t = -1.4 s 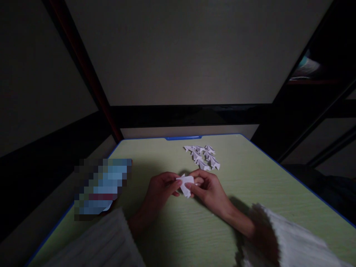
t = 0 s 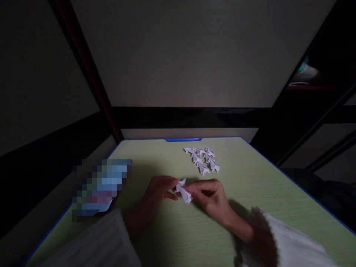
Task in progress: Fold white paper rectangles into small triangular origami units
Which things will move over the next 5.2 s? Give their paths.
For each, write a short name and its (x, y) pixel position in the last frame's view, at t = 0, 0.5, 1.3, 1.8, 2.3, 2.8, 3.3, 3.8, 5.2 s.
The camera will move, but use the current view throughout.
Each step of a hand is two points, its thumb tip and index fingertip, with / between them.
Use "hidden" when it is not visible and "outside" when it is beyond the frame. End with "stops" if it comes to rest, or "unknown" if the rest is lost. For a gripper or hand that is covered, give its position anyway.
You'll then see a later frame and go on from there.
left hand: (179, 181)/(180, 186) (179, 182)/(178, 191) (181, 184)/(178, 195) (181, 185)/(176, 195) (181, 184)/(178, 195) (182, 187)/(182, 186) (181, 190)/(180, 196) (180, 187)/(178, 191) (181, 191)/(183, 195)
right hand: (187, 189)/(182, 191) (184, 189)/(181, 190) (186, 191)/(185, 183) (182, 191)/(184, 190) (183, 189)/(186, 191) (185, 187)/(184, 192) (184, 192)/(184, 198) (185, 188)/(186, 194) (184, 189)/(187, 192)

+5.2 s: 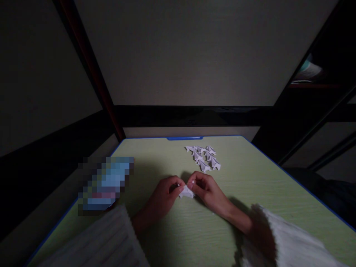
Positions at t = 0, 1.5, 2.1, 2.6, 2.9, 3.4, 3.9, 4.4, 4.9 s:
white folded paper piece: (186, 191) (187, 189) (187, 185) (186, 183) (184, 178) (187, 178) (186, 183) stops
left hand: (183, 187)/(185, 192) (182, 186)/(182, 194) (181, 183)/(184, 186) (181, 181)/(178, 191) (179, 178)/(178, 186) (183, 181)/(183, 177) (186, 187)/(185, 187) stops
right hand: (186, 185)/(189, 189) (187, 184)/(190, 187) (188, 180)/(191, 184) (191, 177)/(189, 180) (185, 187)/(192, 177) (188, 179)/(188, 182) (191, 180)/(190, 183) (187, 184)/(184, 186) (186, 185)/(187, 183)

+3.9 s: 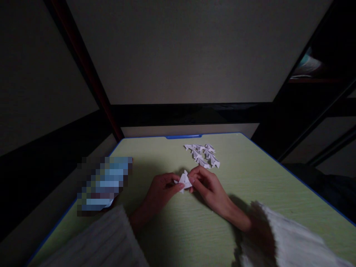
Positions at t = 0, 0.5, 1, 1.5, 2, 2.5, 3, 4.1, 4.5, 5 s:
left hand: (184, 185)/(184, 186) (184, 186)/(184, 187) (182, 184)/(184, 185) (184, 186)/(185, 190) (185, 190)/(186, 191) (186, 190)/(187, 185) (184, 189)/(185, 181) (185, 196)/(190, 195) (185, 197)/(190, 193) (186, 194)/(188, 192)
right hand: (190, 179)/(188, 182) (185, 183)/(182, 185) (184, 184)/(186, 182) (184, 186)/(187, 179) (185, 189)/(188, 186) (183, 186)/(193, 187) (185, 185)/(187, 185) (192, 193)/(188, 192) stops

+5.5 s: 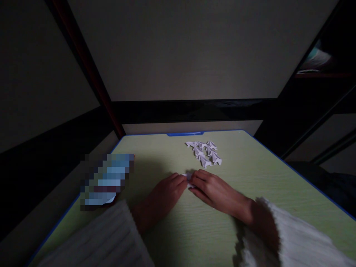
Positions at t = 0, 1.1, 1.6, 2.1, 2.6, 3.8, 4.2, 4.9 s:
left hand: (184, 188)/(186, 191) (186, 185)/(187, 189) (187, 180)/(188, 188) (187, 177)/(188, 185) (187, 177)/(187, 181) (186, 180)/(183, 175) (187, 179)/(189, 180) (188, 190)/(189, 188)
right hand: (191, 189)/(189, 187) (191, 186)/(189, 186) (192, 180)/(190, 186) (194, 179)/(190, 184) (193, 177)/(190, 183) (192, 176)/(196, 175) (191, 177)/(195, 175) (189, 178)/(188, 180)

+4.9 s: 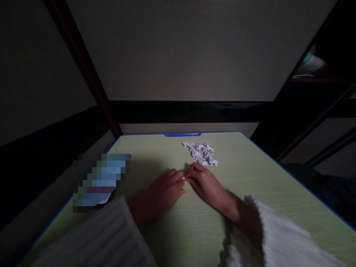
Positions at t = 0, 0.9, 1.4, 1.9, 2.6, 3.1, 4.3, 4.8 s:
left hand: (184, 191)/(185, 189) (183, 196)/(187, 189) (179, 195)/(186, 187) (178, 193)/(186, 185) (178, 189)/(184, 188) (177, 189)/(185, 188) (182, 183)/(185, 182) (183, 184)/(186, 184)
right hand: (185, 179)/(184, 181) (187, 203)/(185, 186) (194, 201)/(184, 184) (193, 197)/(186, 188) (193, 194)/(188, 191) (194, 193)/(189, 192) (188, 184)/(187, 179) (189, 181)/(185, 179)

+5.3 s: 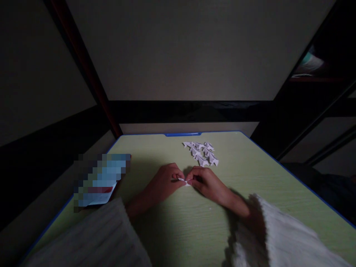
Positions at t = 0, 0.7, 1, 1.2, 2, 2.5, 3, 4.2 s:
left hand: (183, 182)/(184, 183) (183, 182)/(185, 185) (182, 183)/(185, 182) (182, 182)/(184, 178) (181, 185)/(185, 186) (181, 186)/(185, 189) (172, 187)/(186, 186) (168, 188)/(181, 189)
right hand: (189, 180)/(186, 185) (189, 181)/(185, 185) (189, 182)/(186, 185) (189, 182)/(186, 187) (187, 186)/(183, 186) (188, 189)/(186, 188) (200, 188)/(187, 191) (203, 185)/(190, 190)

